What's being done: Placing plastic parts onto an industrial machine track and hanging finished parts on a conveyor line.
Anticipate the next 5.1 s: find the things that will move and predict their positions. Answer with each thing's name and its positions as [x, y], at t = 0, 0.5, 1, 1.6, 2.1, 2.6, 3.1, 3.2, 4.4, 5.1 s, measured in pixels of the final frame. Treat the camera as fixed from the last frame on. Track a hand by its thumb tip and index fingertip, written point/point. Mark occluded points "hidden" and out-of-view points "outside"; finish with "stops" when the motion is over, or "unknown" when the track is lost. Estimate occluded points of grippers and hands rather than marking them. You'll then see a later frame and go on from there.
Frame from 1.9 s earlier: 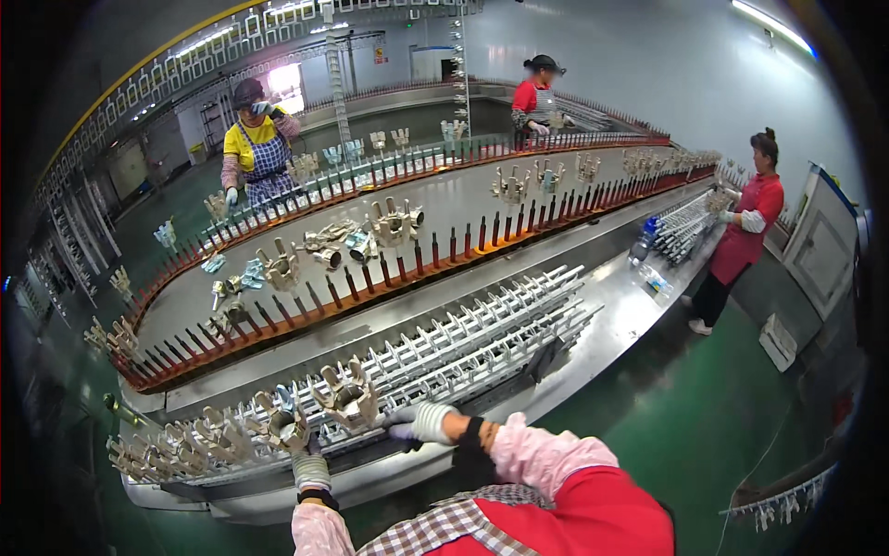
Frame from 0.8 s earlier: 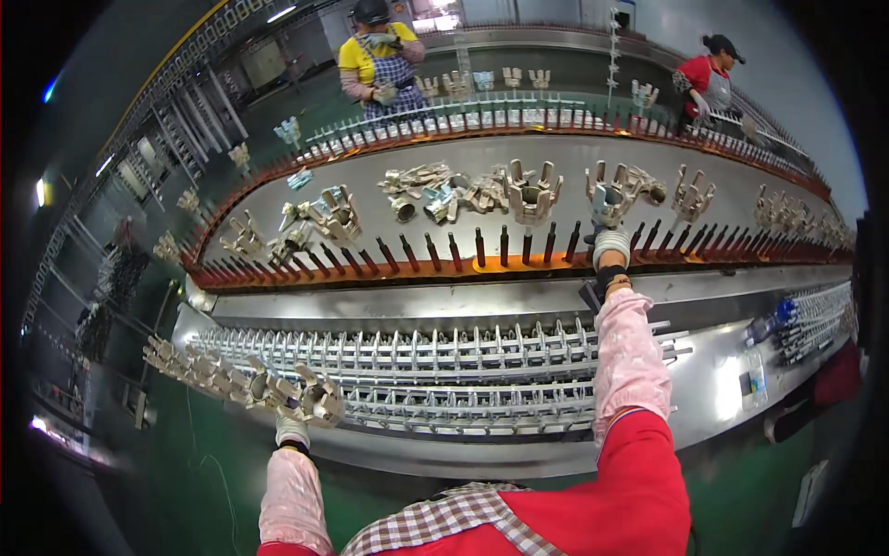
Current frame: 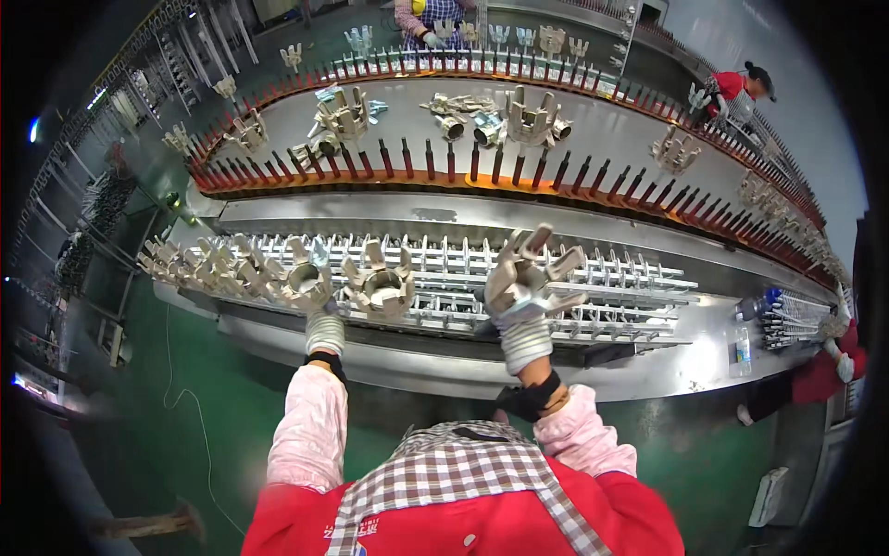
long white pegged rack: [313, 300] [319, 297] [315, 302] [325, 295] [328, 317] [340, 327] [362, 310] [362, 309] [376, 315] [383, 311]
beige and blue pronged part: [528, 282] [472, 299] [487, 298] [481, 292] [467, 313] [475, 324] [523, 306] [532, 305] [563, 305] [532, 309]
beige pronged part: hidden hidden [733, 179] [733, 179] [733, 179] [723, 168] [719, 265] [693, 301] [653, 316] [585, 320]
left hand: [330, 304]/[323, 296] [334, 301]/[332, 301] [346, 320]/[321, 304] [432, 342]/[420, 310] [425, 344]/[413, 317] [440, 358]/[424, 344] [471, 346]/[457, 326] [473, 344]/[464, 324] [477, 337]/[481, 322] [480, 345]/[468, 321]
right hand: [506, 320]/[502, 310] [477, 324]/[479, 317] [463, 319]/[468, 311] [550, 321]/[538, 306] [686, 209]/[691, 209] [670, 167]/[665, 171] [636, 306]/[631, 301] [616, 336]/[611, 331] [582, 338]/[583, 340] [710, 259]/[710, 252]

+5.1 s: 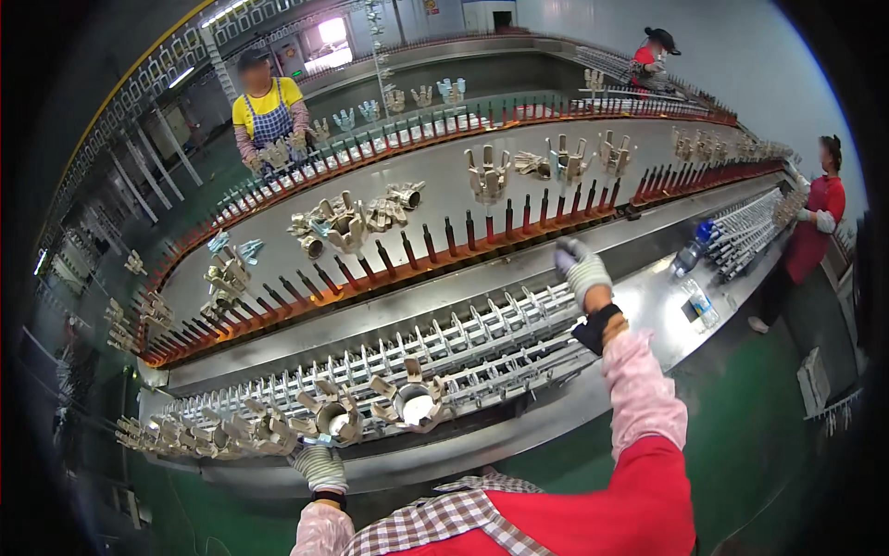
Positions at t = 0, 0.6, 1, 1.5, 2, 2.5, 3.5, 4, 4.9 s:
long white pegged rack: [236, 443] [246, 455] [260, 458] [252, 448] [281, 441] [270, 462] hidden hidden hidden
beige and blue pronged part: [333, 414] [351, 424] [354, 426] [346, 415] [392, 394] [390, 370] hidden hidden hidden
beige pronged part: [413, 399] [433, 407] [437, 410] [435, 398] [391, 430] outside hidden hidden hidden
beige and blue pronged part: [568, 158] [530, 171] [493, 97] [534, 334] [511, 391] [434, 501] hidden hidden hidden
left hand: [332, 448]/[314, 431] [332, 442]/[319, 433] [339, 454]/[333, 452] [342, 451]/[324, 433] [364, 432]/[352, 418] [369, 418]/[337, 406] unknown
right hand: [556, 256]/[557, 245] [528, 201]/[529, 208] [500, 153]/[495, 133] [533, 368]/[529, 360] [548, 381]/[542, 368] [554, 318]/[565, 282] [474, 458]/[454, 433] [464, 508]/[439, 492] outside

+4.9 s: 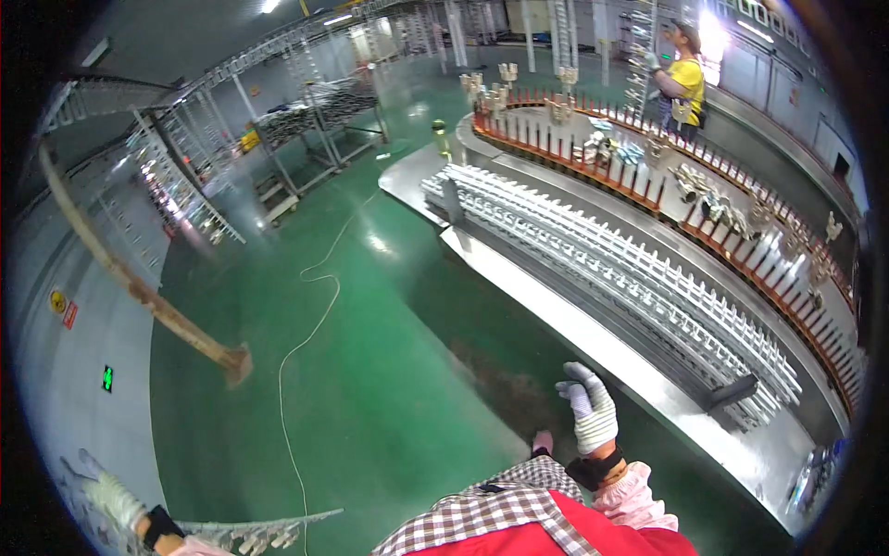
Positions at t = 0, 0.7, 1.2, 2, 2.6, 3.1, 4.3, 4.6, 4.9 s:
long white pegged rack: hidden hidden hidden [526, 241] [565, 233] [554, 243] [633, 279] [647, 289] [666, 287]
beige pronged part: hidden hidden hidden hidden hidden hidden [695, 156] [695, 156] [632, 139]
left hand: [87, 433]/[68, 438] [355, 240]/[349, 227] [423, 194]/[423, 186] [459, 195]/[462, 189] [428, 176]/[434, 170] [425, 181]/[430, 175] [481, 146]/[486, 150] [596, 148]/[598, 155] [631, 170]/[623, 164]
right hand: [575, 388]/[574, 368] [536, 284]/[534, 277] [520, 246]/[524, 241] [497, 230]/[509, 230] [628, 267]/[626, 261] [615, 277]/[606, 266] [691, 310]/[712, 303] [699, 311]/[705, 305] [716, 326]/[719, 319]

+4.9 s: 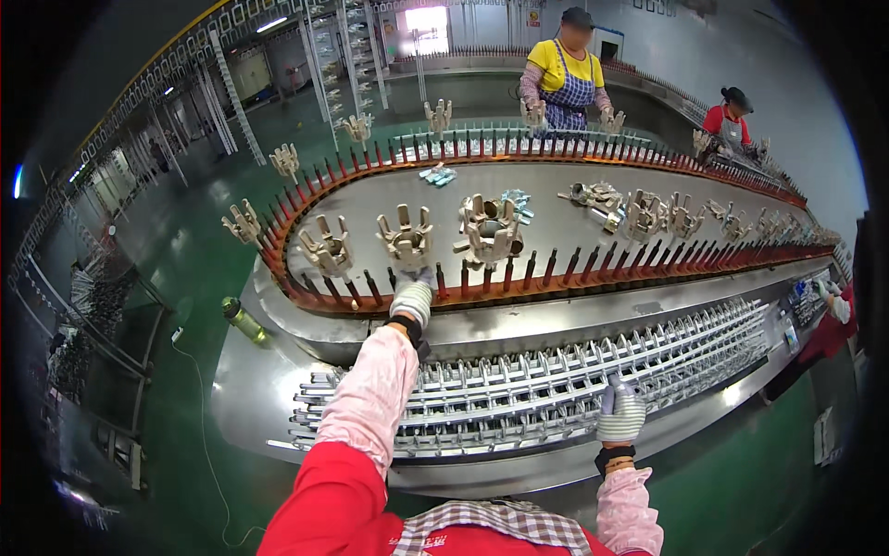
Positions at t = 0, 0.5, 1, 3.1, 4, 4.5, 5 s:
long white pegged rack: [535, 389] [535, 399] [546, 400] [564, 420] [594, 428] [596, 418] [590, 429]
beige pronged part: [407, 239] [217, 250] [279, 413] [356, 417] [336, 428] [328, 435] [324, 430]
beige pronged part: hidden hidden hidden [537, 407] [459, 433] [445, 454] [444, 450]
blue and beige pronged part: hidden hidden hidden hidden [674, 230] [645, 231] [659, 174]
left hand: [424, 271]/[412, 266] [275, 246]/[286, 236] [340, 428]/[343, 419] [374, 450]/[376, 446] [363, 439]/[348, 429] [358, 447]/[339, 436] [358, 447]/[336, 434]
right hand: [613, 389]/[613, 378] [625, 386]/[625, 375] [632, 375]/[633, 370] [514, 436]/[505, 424] [642, 290]/[641, 284] [626, 254]/[631, 259] [615, 217]/[618, 203]

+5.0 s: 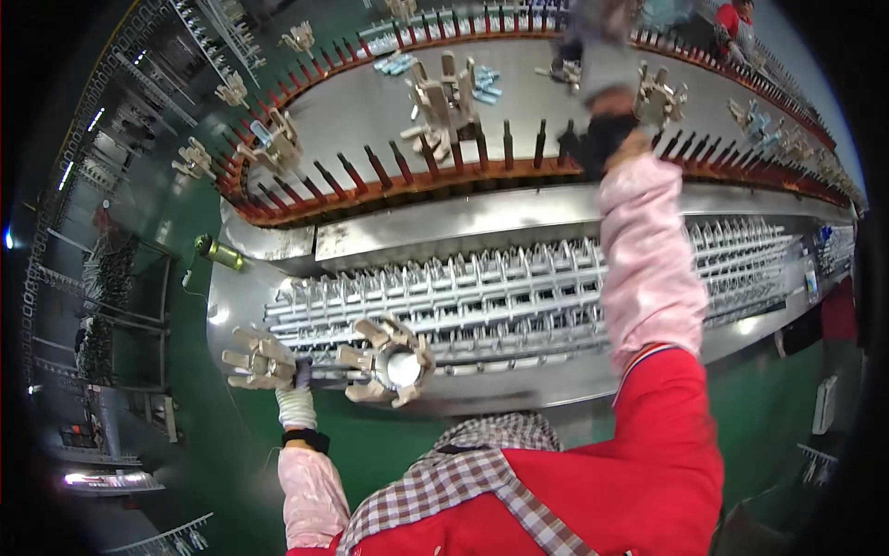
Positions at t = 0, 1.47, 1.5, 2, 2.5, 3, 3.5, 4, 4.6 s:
long white pegged rack: [542, 356] [609, 342] [609, 342] [621, 340] [653, 321] [655, 331] [661, 324] [655, 332] [661, 337]
beige pronged part: [260, 359] [266, 349] [266, 349] [292, 375] [316, 381] [303, 385] [310, 382] [351, 386] [362, 392]
beige pronged part: [390, 363] [381, 327] [381, 327] [388, 365] [419, 358] [422, 339] [418, 342] [433, 374] [453, 385]
blue and beige pronged part: [632, 17] [502, 329] [502, 329] [492, 350] [535, 339] [541, 323] [535, 323] [517, 357] [532, 366]
beige pronged part: hidden [759, 133] [759, 133] [706, 116] [769, 146] [691, 333] [671, 320] [614, 342] [620, 347]
left hand: [305, 366]/[288, 354] [342, 391]/[339, 384] [367, 395]/[364, 387] [496, 384]/[479, 371] [548, 369]/[534, 370] [553, 351]/[542, 341] [552, 343]/[535, 332] [537, 362]/[524, 354] [551, 380]/[539, 370]
right hand: [575, 75]/[578, 56] [545, 369]/[536, 345] [565, 349]/[555, 327] [671, 145]/[672, 146] [698, 166]/[690, 146] [629, 337]/[624, 326] [695, 343]/[680, 334] [765, 175]/[766, 170] [782, 155]/[774, 147]

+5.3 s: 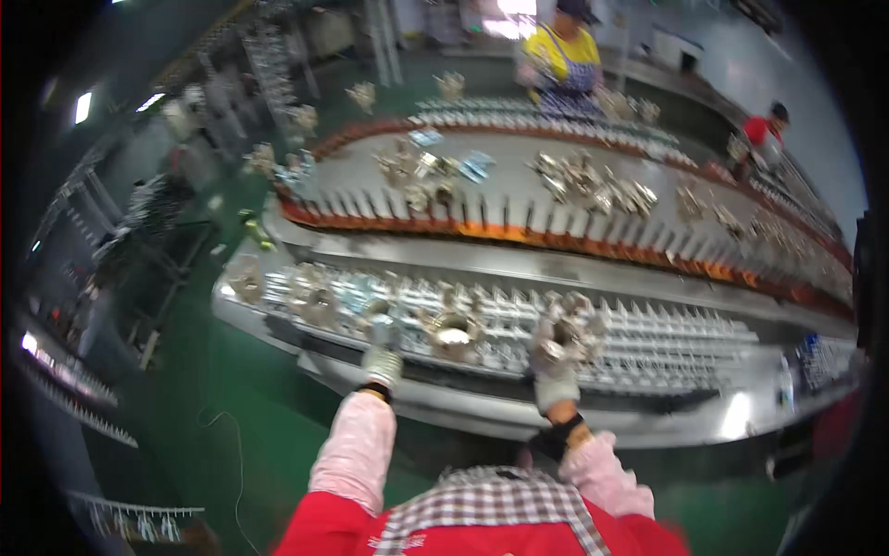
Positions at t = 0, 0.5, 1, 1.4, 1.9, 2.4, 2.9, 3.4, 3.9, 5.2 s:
long white pegged rack: [507, 354] [511, 341] [505, 344] [538, 362] [562, 365] [577, 361] [591, 361] [589, 362] [589, 386] [733, 369]
beige pronged part: [246, 279] [258, 281] [283, 289] [331, 284] [363, 288] [358, 294] [350, 299] [378, 302] [395, 315] [680, 320]
beige pronged part: [311, 295] [323, 288] [326, 298] [370, 305] [399, 305] [389, 305] [388, 308] [421, 310] [434, 330] [675, 332]
blue and beige pronged part: [376, 307] [382, 300] [385, 306] [431, 319] [458, 318] [457, 314] [461, 316] [484, 318] [489, 343] [710, 335]
beige pronged part: [453, 327] [457, 323] [485, 322] [528, 330] [555, 333] [570, 335] [574, 343] [582, 341] [572, 358] [767, 344]
beige pronged part: [567, 331] [549, 320] [536, 330] [540, 345] [560, 352] [595, 339] [603, 342] [594, 345] [572, 371] [739, 347]
beige pronged part: hidden hidden [772, 209] [772, 209] [778, 188] [708, 336] [689, 350] [646, 350] [616, 380] [755, 350]
beige pronged part: hidden hidden hidden hidden hidden hidden [830, 247] [830, 247] [830, 247] [814, 344]
left hand: [391, 343]/[390, 339] [410, 352]/[386, 341] [522, 373]/[513, 355] [543, 370]/[530, 361] [559, 396]/[551, 392] [576, 383]/[579, 363] [586, 366]/[579, 350] [587, 368]/[576, 359] [572, 403]/[568, 393] [711, 371]/[696, 364]
right hand: [538, 380]/[537, 369] [543, 373]/[542, 370] [610, 360]/[597, 342] [737, 246]/[742, 242] [735, 205]/[729, 206] [665, 373]/[658, 363] [655, 375]/[649, 372] [732, 362]/[723, 349] [784, 262]/[785, 262] [766, 378]/[760, 376]

